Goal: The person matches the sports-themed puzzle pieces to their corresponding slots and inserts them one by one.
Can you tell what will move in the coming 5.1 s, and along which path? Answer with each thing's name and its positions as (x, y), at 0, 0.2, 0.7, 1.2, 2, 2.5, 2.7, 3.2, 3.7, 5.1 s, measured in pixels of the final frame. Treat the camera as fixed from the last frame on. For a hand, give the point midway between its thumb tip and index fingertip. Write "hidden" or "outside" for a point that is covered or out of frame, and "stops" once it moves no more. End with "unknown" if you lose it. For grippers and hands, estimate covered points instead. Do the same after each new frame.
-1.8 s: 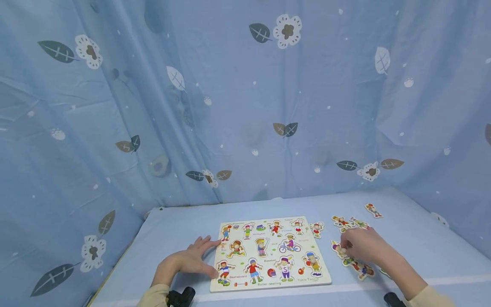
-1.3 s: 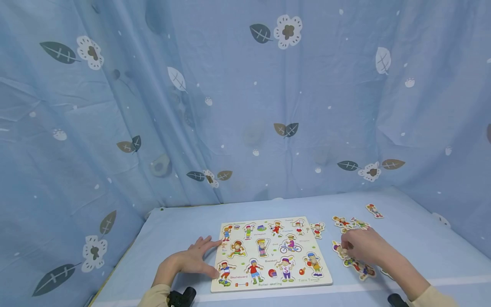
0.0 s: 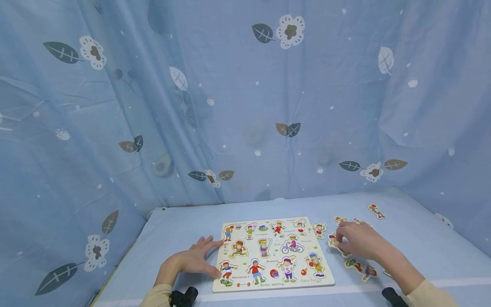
baseball player puzzle piece: (338, 245) (336, 244) (328, 243) (311, 247) (289, 261) (289, 269) stops
right hand: (335, 247) (333, 246) (325, 245) (307, 249) (289, 260) (286, 268) stops

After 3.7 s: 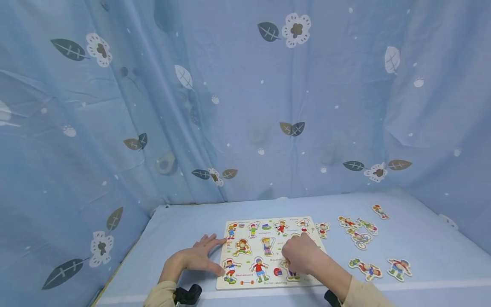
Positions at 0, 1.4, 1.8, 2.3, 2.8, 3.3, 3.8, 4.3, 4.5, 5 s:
right hand: (289, 266) (291, 266) (295, 263) (304, 252) (317, 246) (329, 241) (341, 236) (349, 234) (353, 235) (356, 238)

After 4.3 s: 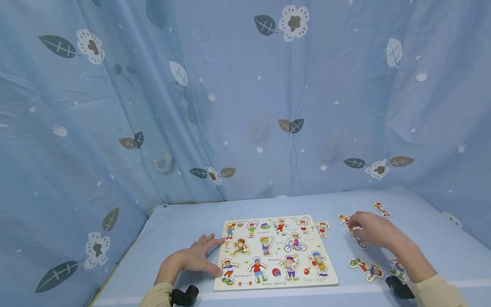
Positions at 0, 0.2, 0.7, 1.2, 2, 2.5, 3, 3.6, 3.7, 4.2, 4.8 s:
cyclist puzzle piece: (360, 239) (360, 239) (360, 239) (359, 237) (354, 235) (349, 235) (342, 235) (319, 235) (316, 236) (303, 239) (296, 244)
right hand: (350, 233) (354, 234) (357, 238) (356, 238) (351, 237) (347, 237) (339, 237) (315, 236) (312, 237) (300, 238) (293, 242)

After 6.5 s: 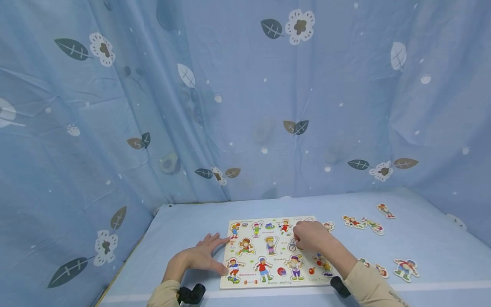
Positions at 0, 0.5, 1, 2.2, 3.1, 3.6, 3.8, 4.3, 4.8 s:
right hand: (295, 245) (296, 245) (299, 239) (324, 227) (327, 232) (327, 232) (328, 232) (325, 226) (320, 222)

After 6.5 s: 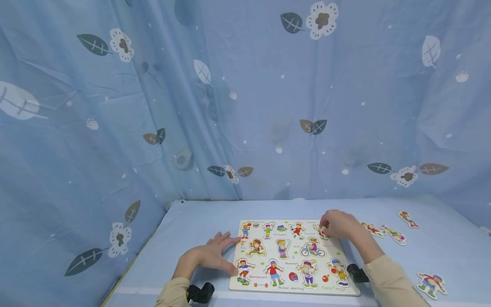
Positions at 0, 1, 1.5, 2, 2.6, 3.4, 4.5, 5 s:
right hand: (321, 231) (318, 232) (319, 233) (322, 233) (338, 228) (361, 226) (369, 228) unknown

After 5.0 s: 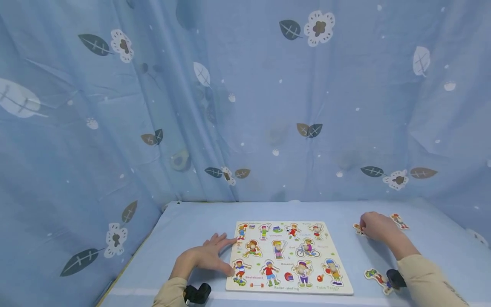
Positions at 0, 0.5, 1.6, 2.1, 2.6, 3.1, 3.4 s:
soccer player puzzle piece: (362, 230) (362, 230) (354, 232) (344, 228) (330, 225) (316, 224) (306, 226)

